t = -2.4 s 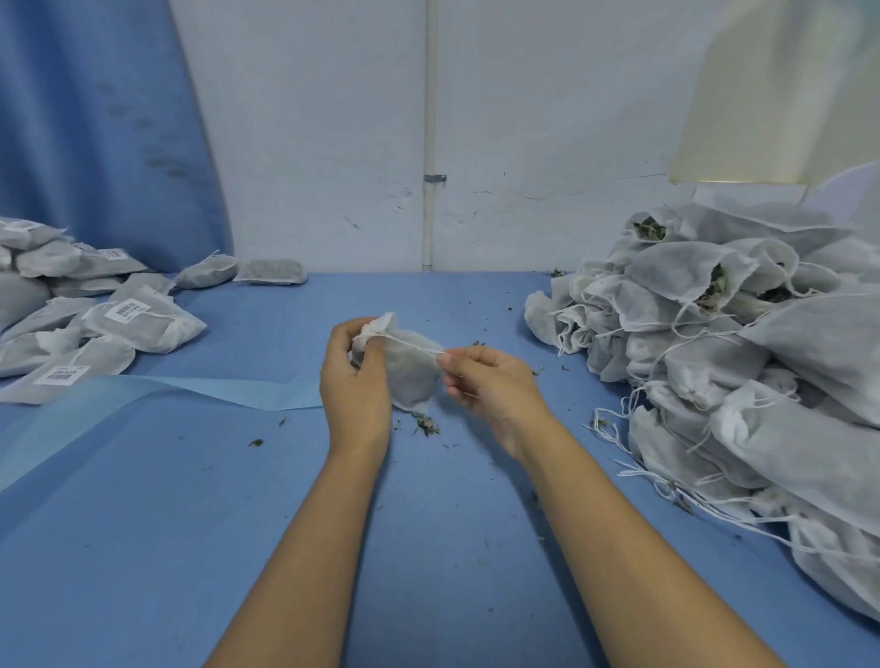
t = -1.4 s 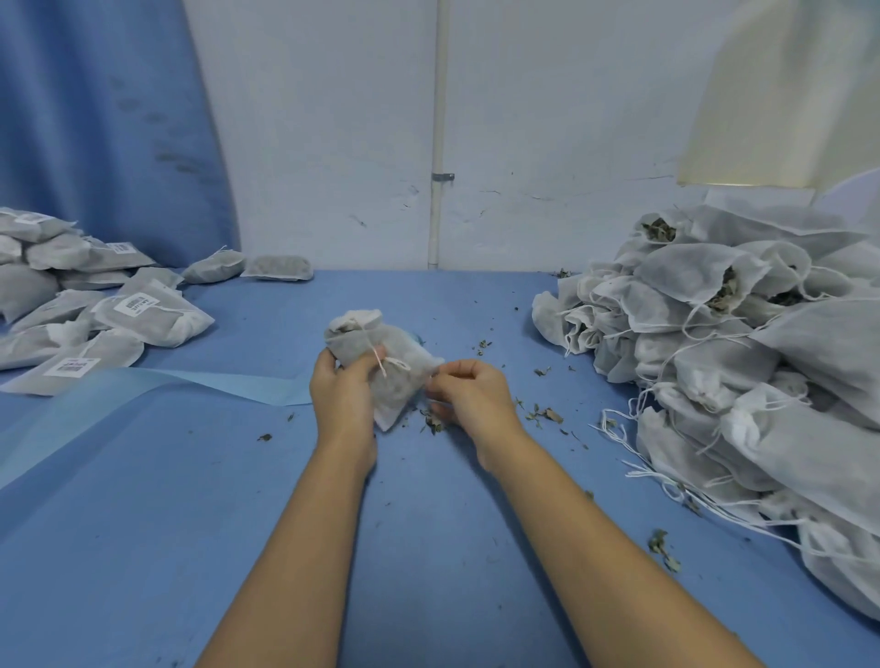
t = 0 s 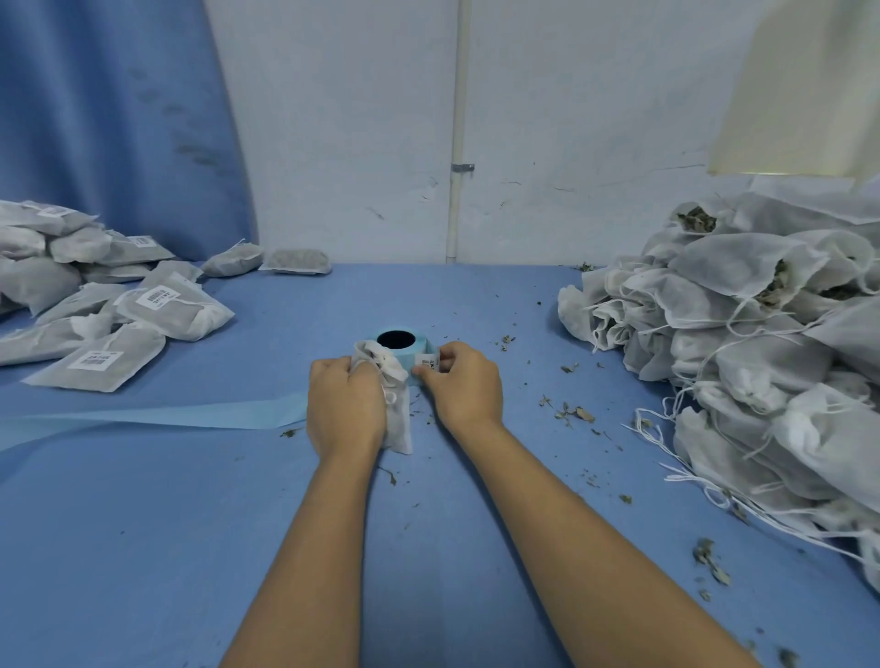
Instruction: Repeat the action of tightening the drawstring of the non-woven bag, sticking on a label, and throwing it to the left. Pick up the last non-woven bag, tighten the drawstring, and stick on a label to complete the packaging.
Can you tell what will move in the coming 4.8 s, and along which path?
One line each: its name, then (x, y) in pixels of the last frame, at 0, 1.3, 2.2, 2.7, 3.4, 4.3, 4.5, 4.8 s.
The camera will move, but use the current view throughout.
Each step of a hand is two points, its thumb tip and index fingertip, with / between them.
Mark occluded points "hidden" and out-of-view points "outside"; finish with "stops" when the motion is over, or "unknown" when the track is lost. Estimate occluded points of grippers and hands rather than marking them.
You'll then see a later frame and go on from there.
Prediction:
white non-woven drawstring bag: (386, 393) (395, 357) (411, 361) (440, 333) (284, 276) hidden hidden hidden
small open non-woven bag: (573, 311) (573, 311) (573, 311) (573, 311) (573, 311) (573, 299) (536, 298) (495, 313)
white barcode label: (428, 362) (426, 377) (432, 383) (455, 352) (332, 272) hidden hidden hidden
left hand: (353, 373)/(363, 391) (396, 357)/(396, 327) (412, 345)/(419, 329) (446, 348)/(450, 339) (337, 307)/(347, 319) (478, 312)/(498, 297) (477, 324)/(495, 309) (482, 356)/(468, 300)
right hand: (417, 360)/(432, 356) (437, 372)/(453, 315) (415, 367)/(450, 316) (452, 330)/(451, 336) (468, 327)/(454, 334) (547, 335)/(567, 306) (555, 311)/(546, 290) (540, 316)/(522, 289)

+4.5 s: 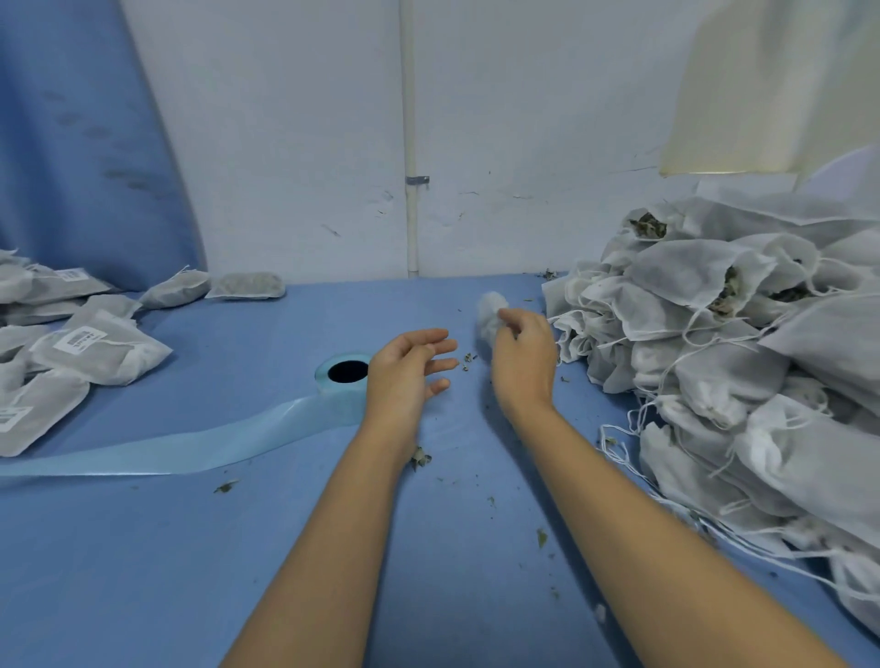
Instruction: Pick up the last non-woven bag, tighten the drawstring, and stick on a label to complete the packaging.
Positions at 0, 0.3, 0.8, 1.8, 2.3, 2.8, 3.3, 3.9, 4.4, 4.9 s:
small open non-woven bag: (491, 317) (443, 341) (414, 366) (446, 384) (443, 396) (446, 399) (445, 404) (427, 398) (428, 395) (537, 368)
left hand: (429, 350)/(447, 333) (436, 385)/(417, 325) (403, 350)/(411, 369) (379, 374)/(409, 407) (410, 371)/(426, 396) (431, 372)/(426, 387) (417, 379)/(427, 382) (401, 387)/(405, 382) (421, 379)/(431, 380) (474, 379)/(476, 339)
right hand: (512, 328)/(502, 306) (494, 338)/(472, 311) (443, 370)/(419, 367) (458, 375)/(455, 385) (455, 383)/(449, 397) (463, 376)/(455, 401) (484, 349)/(485, 398) (451, 400)/(456, 402) (459, 394)/(451, 395) (620, 316)/(595, 337)

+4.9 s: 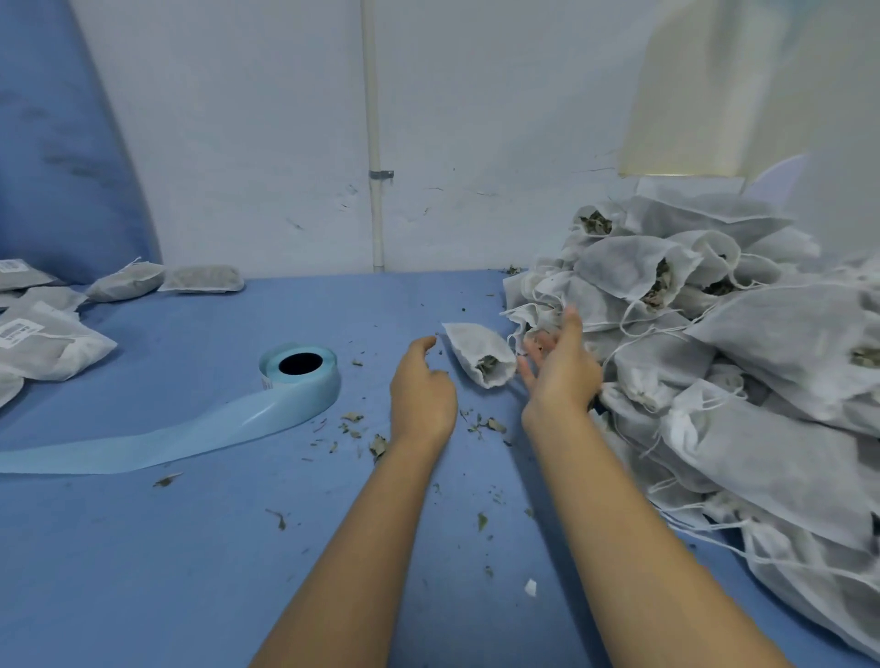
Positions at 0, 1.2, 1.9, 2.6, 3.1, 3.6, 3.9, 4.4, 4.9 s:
white non-woven drawstring bag: hidden (385, 340) (392, 358) (448, 341) (416, 354) (418, 357) (414, 349) (402, 346) (404, 364)
left hand: (426, 369)/(430, 331) (368, 354)/(370, 349) (369, 381)/(379, 390) (348, 393)/(365, 352) (376, 372)/(383, 350) (398, 388)/(413, 399) (379, 389)/(374, 409) (386, 384)/(407, 387) (383, 380)/(395, 396)
right hand: (565, 307)/(542, 327) (408, 341)/(389, 376) (369, 381)/(361, 396) (432, 350)/(435, 347) (395, 361)/(383, 367) (403, 375)/(396, 371) (410, 361)/(396, 367) (413, 375)/(405, 378) (407, 385)/(385, 357)

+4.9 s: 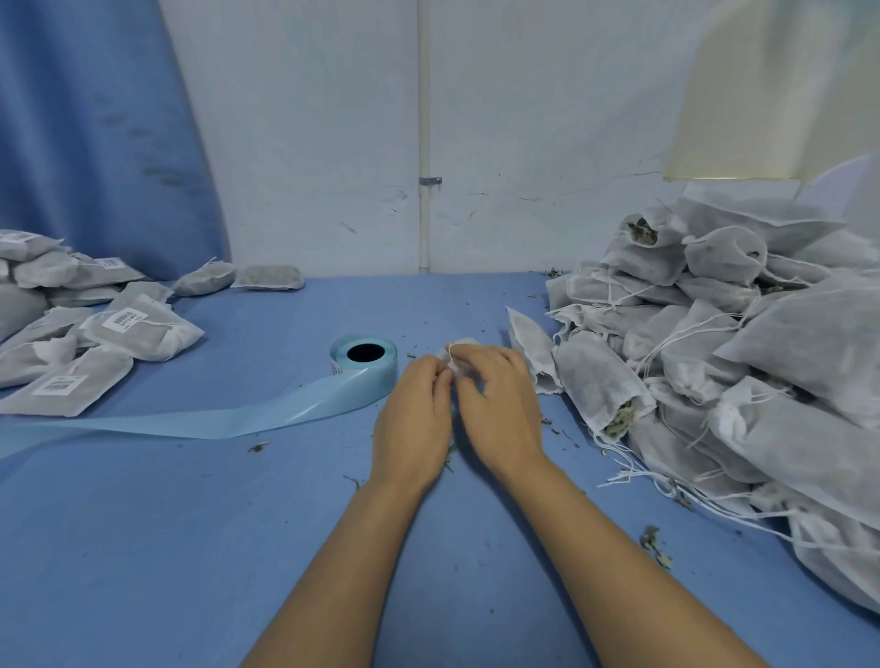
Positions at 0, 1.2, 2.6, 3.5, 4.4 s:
white non-woven drawstring bag: (462, 354) (438, 358) (409, 353) (365, 356) (320, 395)
left hand: (443, 367)/(453, 382) (404, 364)/(421, 368) (360, 343)/(349, 319) (354, 354)/(356, 348) (274, 382)/(282, 394)
right hand: (464, 373)/(444, 348) (451, 382)/(422, 354) (438, 365)/(440, 359) (430, 385)/(433, 374) (370, 374)/(356, 342)

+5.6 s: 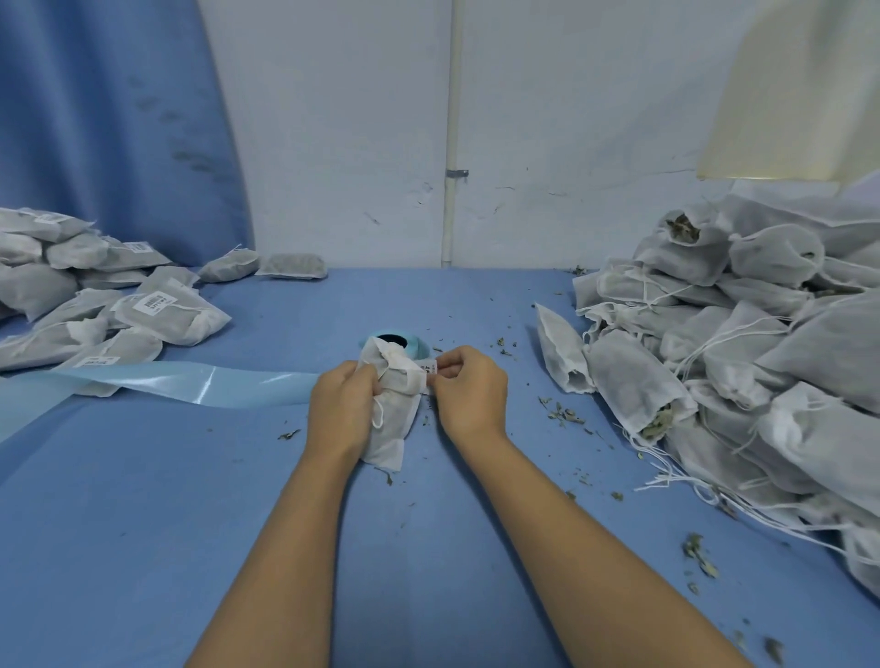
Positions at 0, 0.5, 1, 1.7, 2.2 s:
white non-woven drawstring bag: (390, 402) (392, 358) (395, 358) (418, 326) (414, 339)
blue label roll with trailing backing strip: (395, 347) hidden hidden (366, 347) (366, 347)
white barcode label: (428, 368) (451, 349) (408, 390) (424, 346) (418, 355)
left hand: (367, 379)/(357, 394) (385, 356)/(386, 326) (395, 361)/(400, 337) (418, 343)/(429, 348) (401, 346)/(415, 357)
right hand: (438, 375)/(432, 366) (457, 349)/(469, 319) (407, 381)/(460, 306) (425, 334)/(427, 339) (437, 343)/(420, 354)

